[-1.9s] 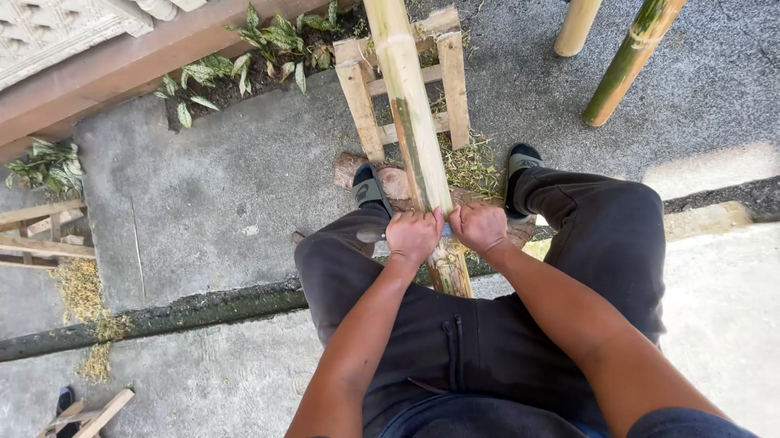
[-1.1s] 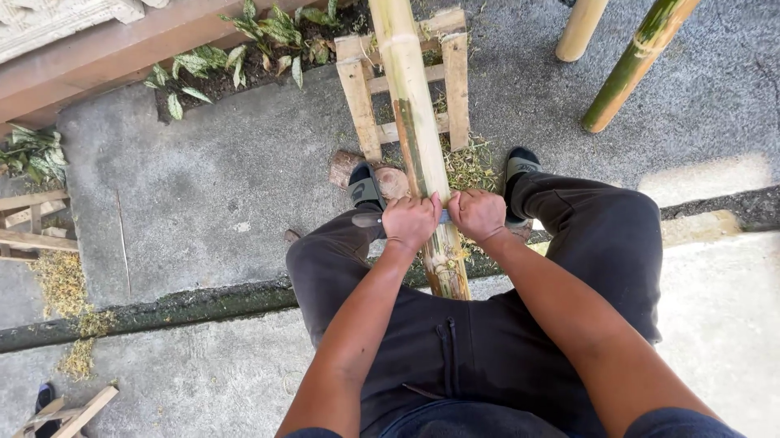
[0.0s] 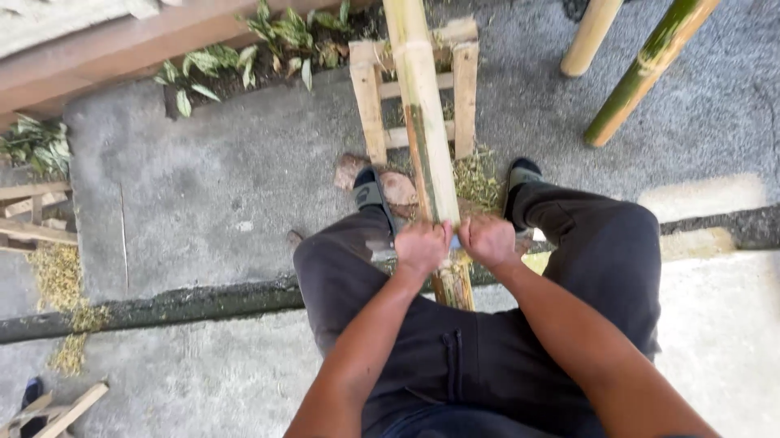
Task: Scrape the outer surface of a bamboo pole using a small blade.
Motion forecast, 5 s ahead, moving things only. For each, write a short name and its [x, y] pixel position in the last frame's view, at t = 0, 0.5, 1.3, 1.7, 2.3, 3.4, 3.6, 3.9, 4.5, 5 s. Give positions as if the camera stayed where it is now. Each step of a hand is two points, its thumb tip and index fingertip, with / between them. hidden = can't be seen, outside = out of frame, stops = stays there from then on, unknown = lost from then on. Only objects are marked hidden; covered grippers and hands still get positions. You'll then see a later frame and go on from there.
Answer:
small steel knife: [436, 245] [437, 256] [451, 181] [488, 168] [520, 174] [459, 265] [457, 265] [459, 268] [454, 236] [459, 262]
partly scraped bamboo pole: [423, 116] [423, 116] [423, 116] [423, 116] [427, 116] [431, 119] [432, 118] [435, 117] [439, 124] [436, 113]
left hand: [448, 222]/[436, 238] [451, 234]/[438, 252] [430, 180]/[427, 207] [485, 194]/[480, 204] [444, 222]/[418, 205] [458, 269]/[422, 229] [459, 273]/[427, 227] [463, 276]/[435, 227] [453, 243]/[437, 245] [464, 268]/[438, 222]
right hand: [463, 219]/[471, 232] [463, 236]/[475, 249] [523, 174]/[528, 177] [471, 244]/[469, 222] [504, 203]/[503, 211] [463, 277]/[497, 274] [463, 276]/[497, 274] [465, 279]/[496, 274] [457, 248]/[491, 255] [465, 271]/[497, 269]

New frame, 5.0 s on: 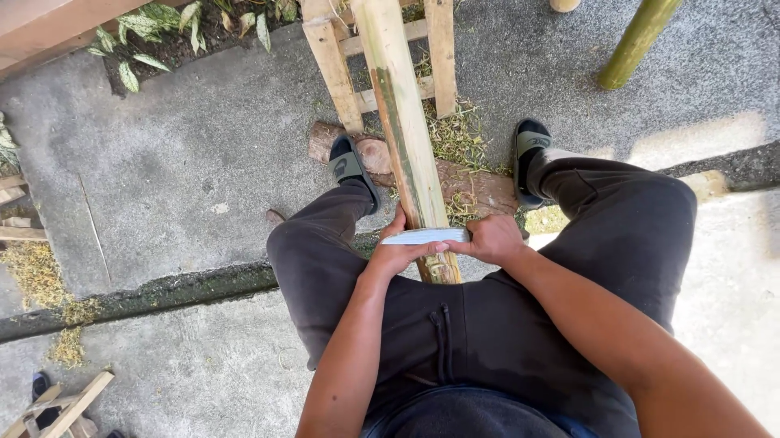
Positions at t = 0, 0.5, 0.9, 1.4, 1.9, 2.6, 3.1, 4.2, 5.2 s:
small steel knife: [439, 236] [438, 236] [437, 235] [435, 238] [433, 233] [437, 236] [436, 231] [428, 201] [435, 223]
left hand: [444, 247]/[414, 197] [442, 250]/[417, 201] [443, 248]/[418, 201] [437, 248]/[416, 210] [435, 242]/[417, 205] [435, 248]/[405, 200] [441, 249]/[410, 198] [430, 210]/[418, 217] [435, 231]/[421, 220]
right hand: [446, 247]/[479, 241] [443, 248]/[477, 241] [443, 247]/[472, 237] [440, 250]/[476, 239] [438, 246]/[469, 240] [442, 249]/[473, 245] [443, 246]/[476, 238] [430, 215]/[466, 217] [438, 236]/[473, 232]

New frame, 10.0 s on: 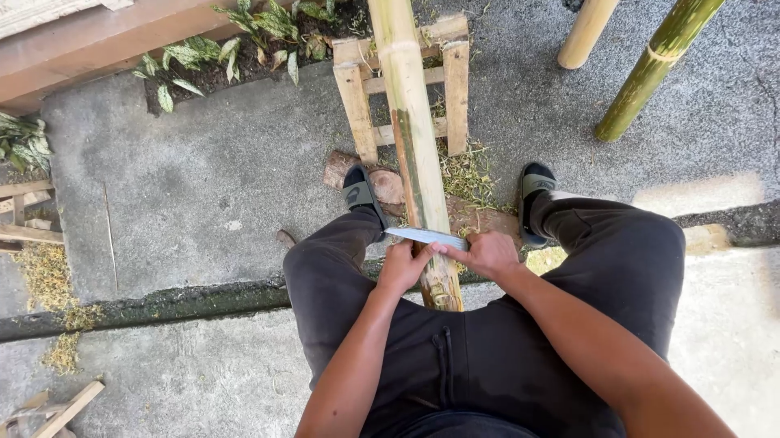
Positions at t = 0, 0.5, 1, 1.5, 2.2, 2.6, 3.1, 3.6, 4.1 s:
small steel knife: [439, 238] [436, 218] [437, 225] [440, 234] [499, 160] [510, 173] [445, 257] [441, 262] [441, 249]
left hand: [439, 246]/[421, 246] [436, 228]/[419, 247] [437, 231]/[419, 246] [439, 240]/[422, 247] [453, 205]/[408, 182] [447, 239]/[445, 229] [445, 265]/[421, 234] [440, 270]/[432, 255] [442, 257]/[426, 256]
right hand: [442, 253]/[478, 261] [437, 233]/[473, 244] [440, 236]/[477, 249] [442, 248]/[477, 258] [496, 173]/[489, 209] [512, 185]/[508, 224] [450, 272]/[481, 272] [445, 276]/[479, 275] [442, 266]/[476, 269]

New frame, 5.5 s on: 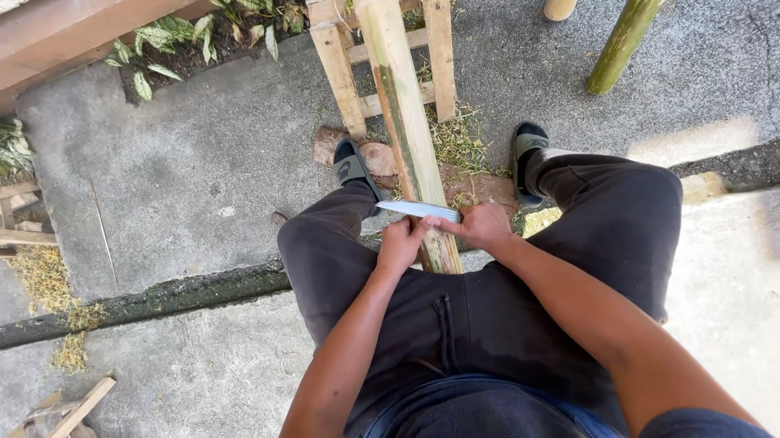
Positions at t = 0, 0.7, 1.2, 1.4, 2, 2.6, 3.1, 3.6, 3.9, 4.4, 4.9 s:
small steel knife: [431, 212] [435, 229] [431, 202] [475, 141] [494, 127] [484, 133] [458, 155] [443, 228] [442, 227] [440, 225] [430, 199]
left hand: [434, 222]/[419, 227] [435, 232]/[424, 231] [432, 211]/[413, 232] [437, 184]/[405, 195] [450, 181]/[407, 160] [439, 172]/[412, 185] [450, 212]/[400, 168] [442, 243]/[417, 198] [441, 235]/[421, 205] [439, 233]/[439, 224] [432, 212]/[430, 213]
right hand: [436, 230]/[469, 229] [438, 241]/[474, 240] [434, 216]/[465, 221] [468, 146]/[468, 184] [498, 139]/[493, 178] [488, 146]/[487, 184] [467, 170]/[484, 205] [450, 242]/[483, 235] [447, 242]/[485, 235] [444, 238]/[485, 234] [435, 224]/[478, 218]

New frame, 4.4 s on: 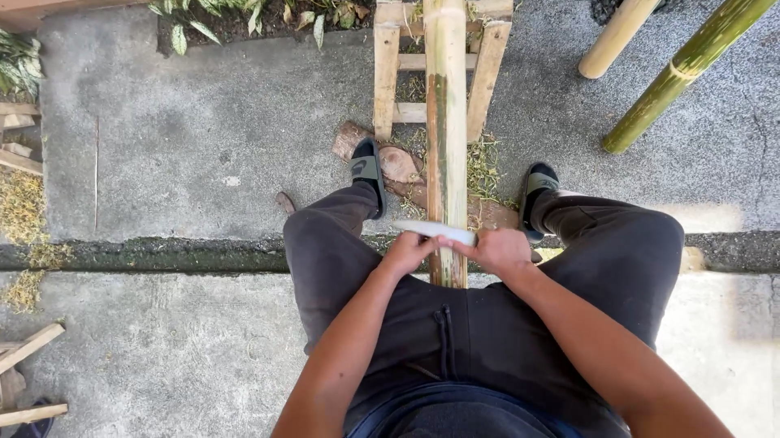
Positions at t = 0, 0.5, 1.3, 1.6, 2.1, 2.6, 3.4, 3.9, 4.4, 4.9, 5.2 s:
small steel knife: [447, 234] [444, 206] [443, 202] [443, 216] [442, 186] [441, 178] [443, 186] [447, 192] [447, 177] [533, 108] [475, 126]
left hand: [444, 241]/[443, 233] [440, 220]/[436, 221] [439, 208]/[432, 214] [441, 223]/[438, 224] [439, 193]/[432, 207] [438, 183]/[431, 202] [442, 190]/[434, 202] [445, 197]/[432, 214] [443, 180]/[433, 196] [477, 221]/[469, 194] [442, 166]/[423, 151]
right hand: [449, 246]/[487, 251] [445, 230]/[484, 234] [442, 220]/[478, 223] [445, 230]/[484, 233] [443, 200]/[482, 209] [443, 193]/[482, 204] [446, 197]/[486, 203] [449, 204]/[488, 210] [448, 188]/[488, 201] [533, 114]/[517, 153] [480, 144]/[492, 172]

